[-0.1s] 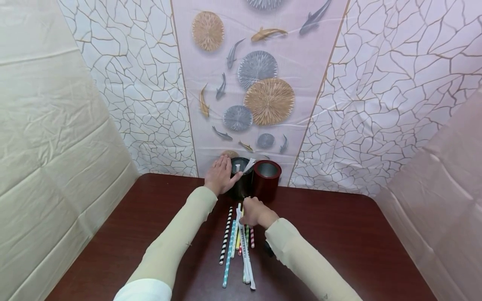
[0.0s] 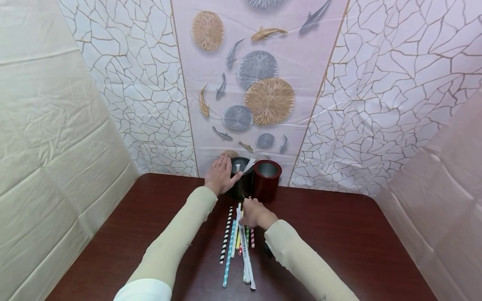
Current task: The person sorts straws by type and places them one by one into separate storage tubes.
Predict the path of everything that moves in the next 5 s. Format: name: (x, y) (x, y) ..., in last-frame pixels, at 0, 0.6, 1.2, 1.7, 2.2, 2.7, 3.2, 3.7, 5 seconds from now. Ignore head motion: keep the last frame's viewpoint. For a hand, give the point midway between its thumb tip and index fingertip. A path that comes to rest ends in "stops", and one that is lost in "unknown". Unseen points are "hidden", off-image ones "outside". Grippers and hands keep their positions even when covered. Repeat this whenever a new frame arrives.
white paper-wrapped straw: (246, 247) (246, 247) (246, 248) (249, 248) (256, 238) (262, 218) (259, 183) (253, 144) hidden
right hand: (247, 220) (247, 221) (248, 224) (252, 222) (257, 214) (259, 193) (260, 157) (259, 128) (252, 140)

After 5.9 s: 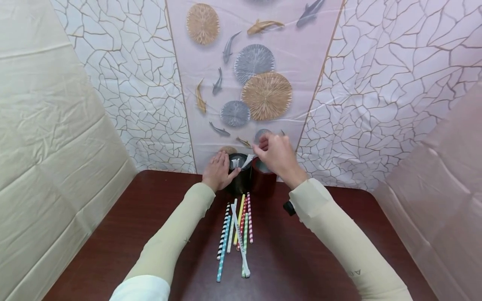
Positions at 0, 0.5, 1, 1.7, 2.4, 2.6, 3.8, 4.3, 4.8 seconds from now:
white paper-wrapped straw: (240, 240) (240, 240) (240, 240) (240, 240) (242, 241) (242, 240) (256, 229) (260, 209) (260, 169)
right hand: (260, 144) (256, 167) (251, 188) (242, 215) (242, 224) (242, 223) (255, 211) (259, 189) (258, 150)

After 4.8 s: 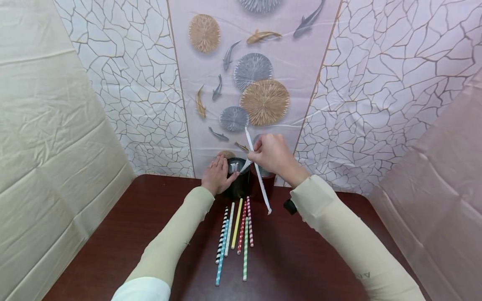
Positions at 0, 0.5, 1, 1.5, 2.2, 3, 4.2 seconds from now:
white paper-wrapped straw: (258, 172) (254, 138) (247, 128) (239, 142) (239, 163) stops
right hand: (257, 154) (258, 124) (254, 119) (246, 133) (255, 140) (279, 144) (273, 168)

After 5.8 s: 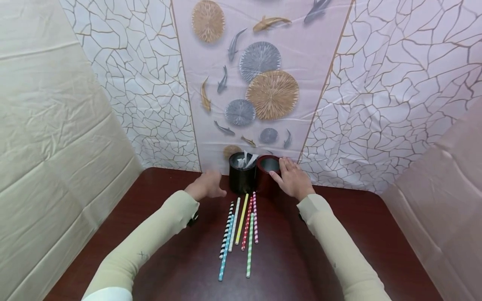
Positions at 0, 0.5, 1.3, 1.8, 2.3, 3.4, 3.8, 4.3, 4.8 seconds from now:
black and white striped straw: (227, 229) (227, 229) (225, 230) (224, 229) (223, 222) (230, 179) (247, 159) (268, 150) (268, 155)
left hand: (227, 190) (234, 205) (234, 201) (232, 201) (232, 196) (237, 149) (252, 131) (271, 129) (270, 142)

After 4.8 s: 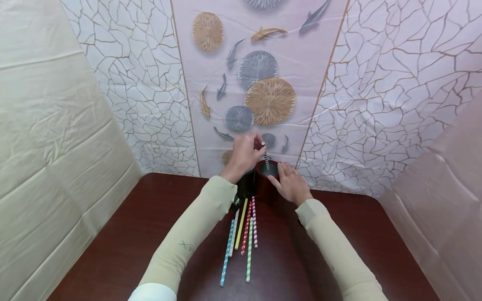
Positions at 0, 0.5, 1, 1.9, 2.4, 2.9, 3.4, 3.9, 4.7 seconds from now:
black and white striped straw: (267, 159) (264, 170) stops
blue patterned straw: (227, 253) (227, 253) (227, 253) (227, 253) (227, 253) (224, 249) (221, 248) (222, 240) (223, 212)
left hand: (269, 146) (264, 148) (246, 165) (233, 217) (234, 222) (234, 221) (234, 221) (233, 214) (235, 187)

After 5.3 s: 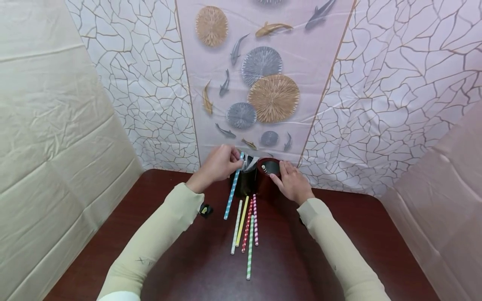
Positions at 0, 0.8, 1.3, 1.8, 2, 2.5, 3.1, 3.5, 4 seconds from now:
blue patterned straw: (234, 186) (258, 143) (267, 139) (269, 153) (269, 156) (272, 168) hidden hidden hidden
left hand: (245, 161) (265, 121) (271, 121) (273, 138) (274, 143) (270, 146) (252, 175) (244, 189) (242, 200)

